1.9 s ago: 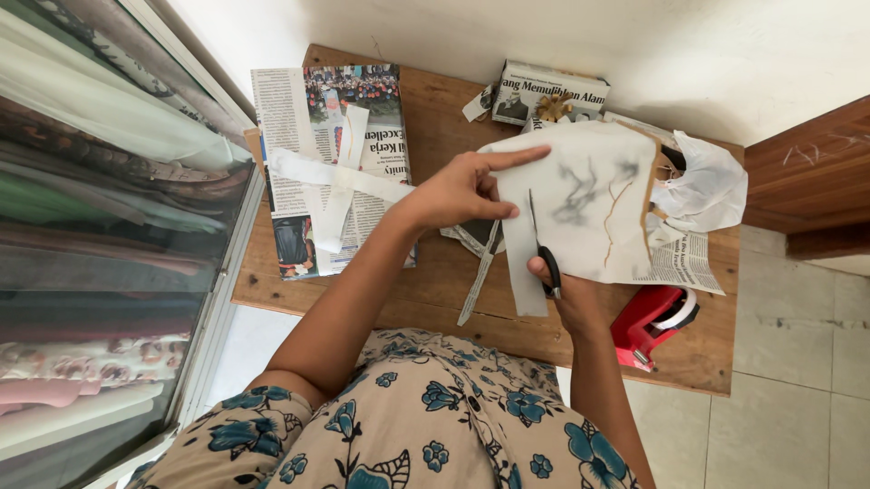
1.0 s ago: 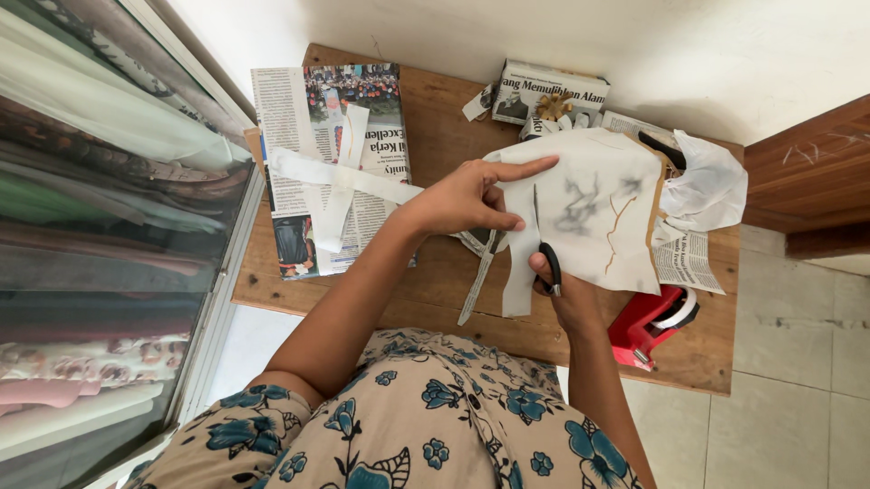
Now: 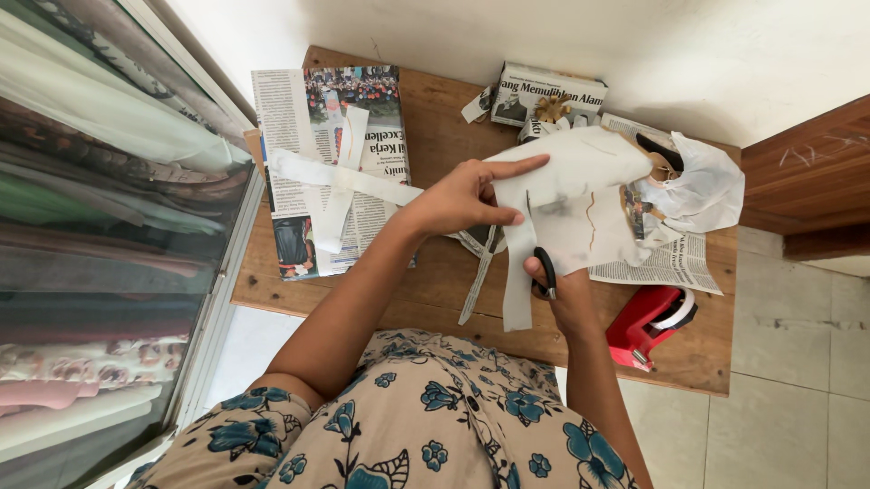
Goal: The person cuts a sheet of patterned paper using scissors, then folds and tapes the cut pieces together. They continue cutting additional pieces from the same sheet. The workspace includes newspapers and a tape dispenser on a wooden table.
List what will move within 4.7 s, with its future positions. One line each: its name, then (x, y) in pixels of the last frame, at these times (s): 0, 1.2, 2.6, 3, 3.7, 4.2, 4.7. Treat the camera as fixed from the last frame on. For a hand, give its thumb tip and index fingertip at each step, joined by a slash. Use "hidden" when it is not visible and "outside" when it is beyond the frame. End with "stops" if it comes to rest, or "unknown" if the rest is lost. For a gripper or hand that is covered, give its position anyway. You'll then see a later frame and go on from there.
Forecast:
white marble-patterned paper sheet: (568, 196) (567, 194) (565, 185) (560, 185) (558, 184) (558, 183) (534, 161)
right hand: (528, 259)/(537, 257) (526, 259)/(533, 258) (526, 263)/(532, 249) (528, 265)/(533, 254) (528, 261)/(533, 270) (529, 261)/(531, 274) (524, 264)/(530, 279)

